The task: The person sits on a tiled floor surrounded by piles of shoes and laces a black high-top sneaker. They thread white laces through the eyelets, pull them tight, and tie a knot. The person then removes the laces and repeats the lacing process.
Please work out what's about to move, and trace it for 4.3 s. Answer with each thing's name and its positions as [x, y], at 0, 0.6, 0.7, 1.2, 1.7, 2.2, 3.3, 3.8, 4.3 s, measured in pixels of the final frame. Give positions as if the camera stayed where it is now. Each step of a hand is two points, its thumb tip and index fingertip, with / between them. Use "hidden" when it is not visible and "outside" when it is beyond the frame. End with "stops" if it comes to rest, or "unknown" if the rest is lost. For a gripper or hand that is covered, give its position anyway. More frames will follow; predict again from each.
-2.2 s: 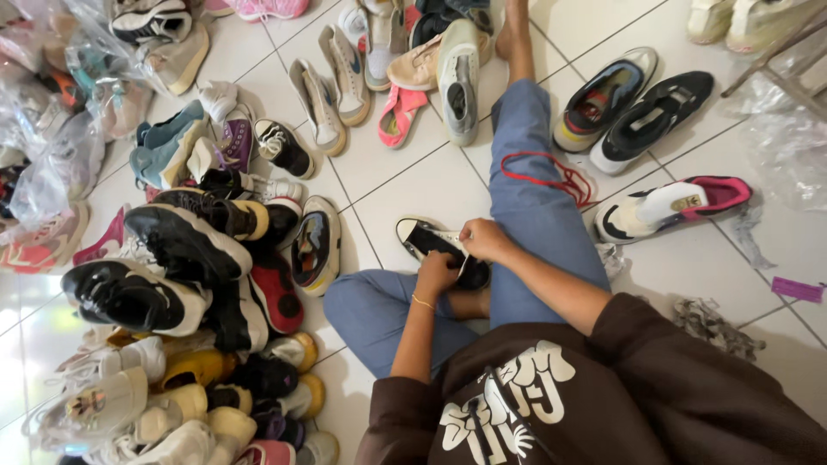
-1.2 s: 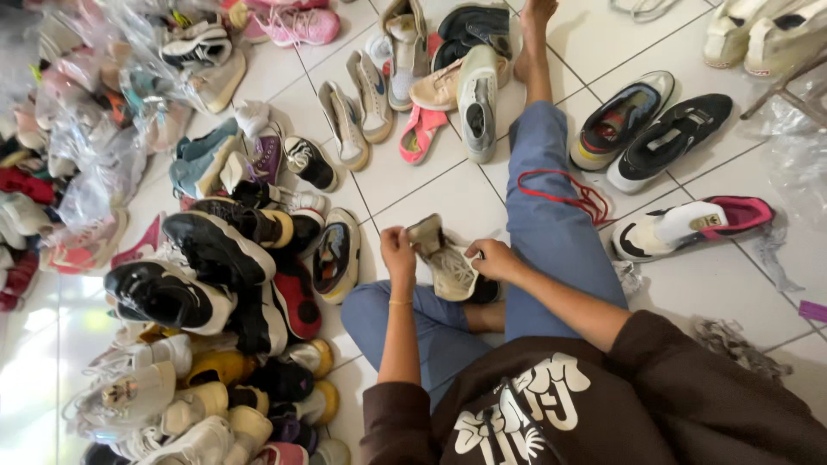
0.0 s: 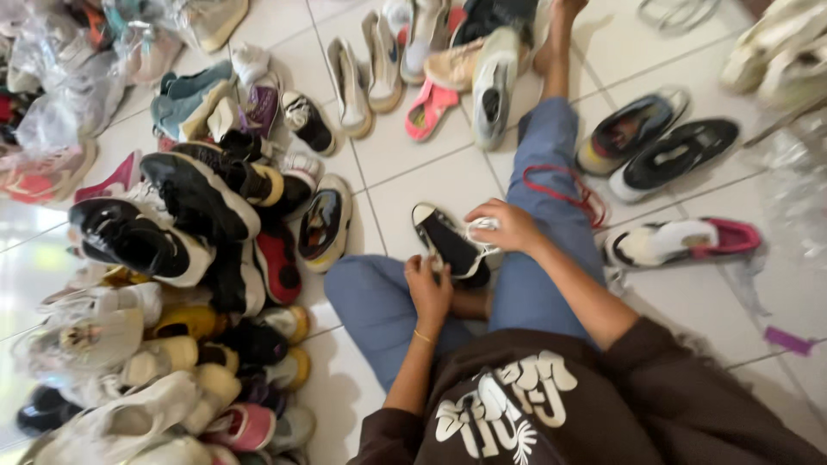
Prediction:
white shoelace: [483, 230] [460, 238] [438, 230] [362, 199] [315, 194] [347, 204] [381, 213] [367, 198] [315, 176]
left hand: [446, 267]/[435, 258] [451, 256]/[441, 239] [440, 246]/[401, 212] [369, 199]/[365, 189] [309, 191]/[308, 194] [350, 203]/[340, 195] [327, 213]/[323, 212] [360, 199]/[358, 192] [161, 232]/[177, 227]
right hand: [472, 237]/[466, 219] [458, 237]/[447, 224] [435, 228]/[427, 214] [359, 189]/[348, 168] [372, 226]/[355, 206] [357, 207]/[354, 203] [451, 137]/[455, 117] [379, 174]/[381, 177] [553, 95]/[552, 97]

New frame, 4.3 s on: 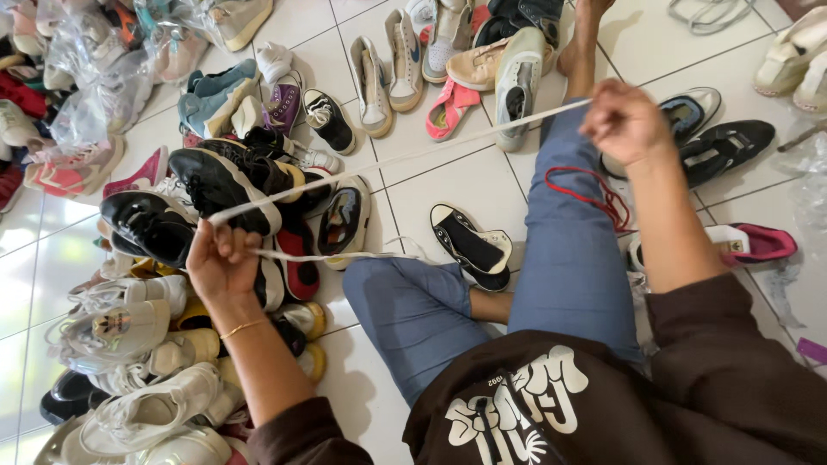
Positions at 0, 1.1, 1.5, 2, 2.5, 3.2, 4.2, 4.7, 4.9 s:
white shoelace: [355, 172] [426, 179] [441, 187] [436, 169] [424, 177] [420, 184] [424, 187] [424, 206] [429, 204]
left hand: [205, 222]/[220, 218] [444, 247]/[427, 226] [470, 241]/[462, 230] [410, 190]/[403, 180] [473, 223]/[469, 216] [472, 220]/[468, 216] [434, 238]/[431, 236] [413, 233]/[412, 236] [406, 210]/[400, 212]
right hand: [598, 96]/[598, 98] [538, 176]/[536, 164] [503, 235]/[498, 232] [512, 129]/[514, 124] [496, 193]/[499, 192] [477, 213]/[482, 211] [475, 218]/[485, 206] [474, 216]/[477, 201] [473, 216]/[477, 203]

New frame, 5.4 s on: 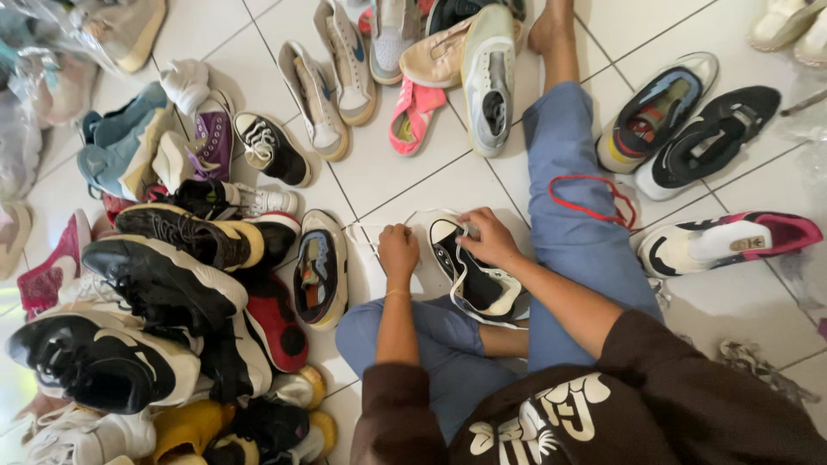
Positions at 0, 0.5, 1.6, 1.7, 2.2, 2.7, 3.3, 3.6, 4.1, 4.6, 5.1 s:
black high-top sneaker: [477, 271] [476, 272] [476, 272] [473, 269] [473, 269] [472, 272] [466, 268] [466, 266] [472, 272] [469, 278] [474, 294]
white shoelace: [420, 222] [420, 251] [413, 236] [414, 237] [418, 238] [416, 235] [439, 268] [478, 272] [464, 252] [457, 261] [455, 269]
left hand: [408, 234]/[406, 235] [399, 269]/[402, 268] [426, 256]/[426, 252] [424, 261]/[424, 256] [423, 257]/[425, 258] [431, 254]/[433, 254] [436, 262]/[424, 251] [427, 259]/[420, 249] [421, 247]/[417, 238] [461, 286]/[457, 272] [453, 304]/[453, 292]
right hand: [459, 243]/[457, 222] [436, 268]/[441, 268] [433, 247]/[429, 235] [439, 242]/[436, 235] [447, 251]/[444, 245] [446, 252]/[444, 250] [487, 289]/[496, 283] [518, 244]/[506, 273] [459, 214]/[457, 200] [471, 272]/[469, 259] [487, 266]/[474, 256]

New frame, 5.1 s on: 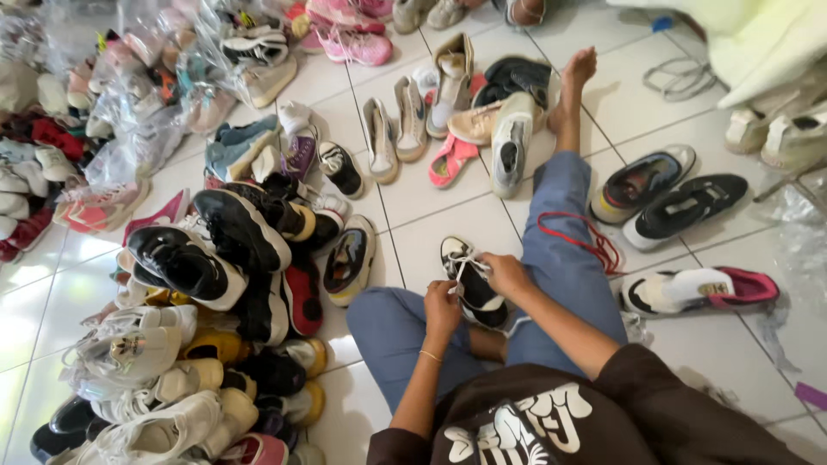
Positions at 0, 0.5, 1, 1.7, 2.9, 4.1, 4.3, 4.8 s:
white shoelace: [463, 267] [473, 286] [476, 306] [470, 274] [479, 261] [448, 287] [440, 305] [438, 305]
left hand: [455, 295]/[457, 285] [472, 337]/[474, 323] [484, 371]/[491, 355] [411, 398]/[411, 375] [310, 400]/[306, 392] [426, 299]/[426, 302] [440, 287]/[437, 275] [449, 260]/[450, 262]
right hand: [489, 271]/[480, 262] [502, 325]/[496, 321] [516, 365]/[507, 365] [564, 311]/[550, 305] [716, 268]/[708, 244] [455, 268]/[456, 267] [441, 279]/[432, 274] [463, 264]/[468, 252]

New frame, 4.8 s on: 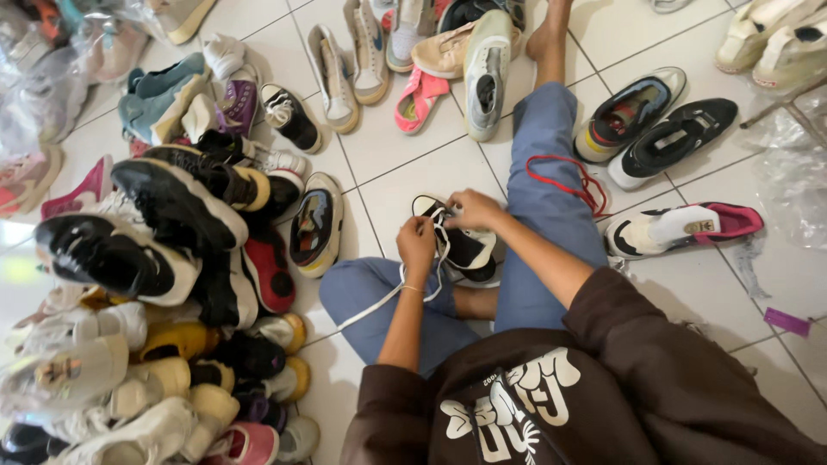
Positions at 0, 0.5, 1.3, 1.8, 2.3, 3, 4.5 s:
white shoelace: [420, 269] [422, 256] [454, 208] [470, 217] [498, 233] [463, 243] [497, 220]
left hand: [428, 220]/[429, 221] [444, 218]/[442, 220] [420, 255]/[413, 241] [323, 321]/[320, 314] [428, 264]/[418, 251] [449, 238]/[430, 234] [431, 240]/[435, 228]
right hand: [444, 223]/[448, 207] [456, 222]/[453, 215] [694, 113]/[677, 120] [749, 173]/[757, 162] [415, 283]/[414, 256] [511, 209]/[512, 197] [446, 237]/[440, 234]

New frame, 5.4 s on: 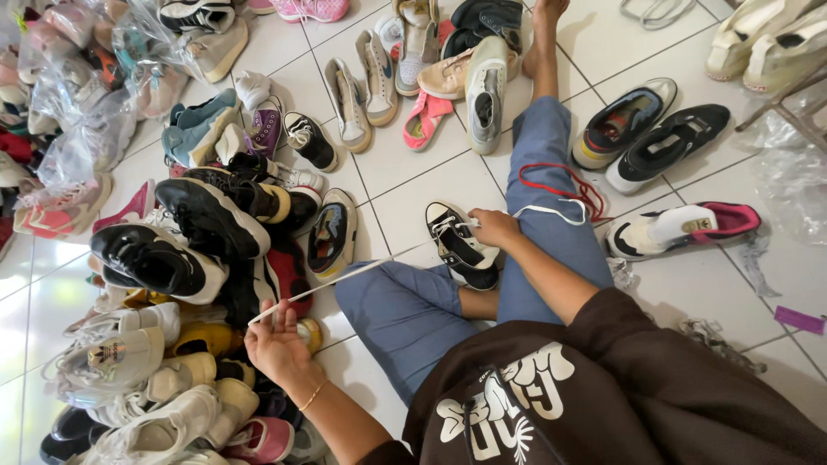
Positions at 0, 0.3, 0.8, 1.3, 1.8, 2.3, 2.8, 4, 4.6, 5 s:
white shoelace: [439, 238] [433, 240] [432, 252] [447, 224] [442, 228] [437, 233] [437, 233] [442, 235] [430, 243] [420, 239]
left hand: [252, 325]/[257, 325] [276, 295]/[277, 298] [343, 265]/[335, 252] [451, 221]/[446, 215] [440, 235]/[439, 236] [442, 233]/[442, 237] [446, 230]/[446, 229] [399, 311]/[392, 299] [357, 283]/[356, 281] [396, 215]/[394, 214]
right hand: [472, 227]/[469, 216] [458, 235]/[457, 229] [414, 371]/[403, 374] [452, 239]/[453, 227] [457, 228]/[455, 221] [454, 230]/[452, 222] [454, 227]/[456, 226] [632, 147]/[628, 151] [514, 205]/[509, 190] [431, 260]/[435, 234]

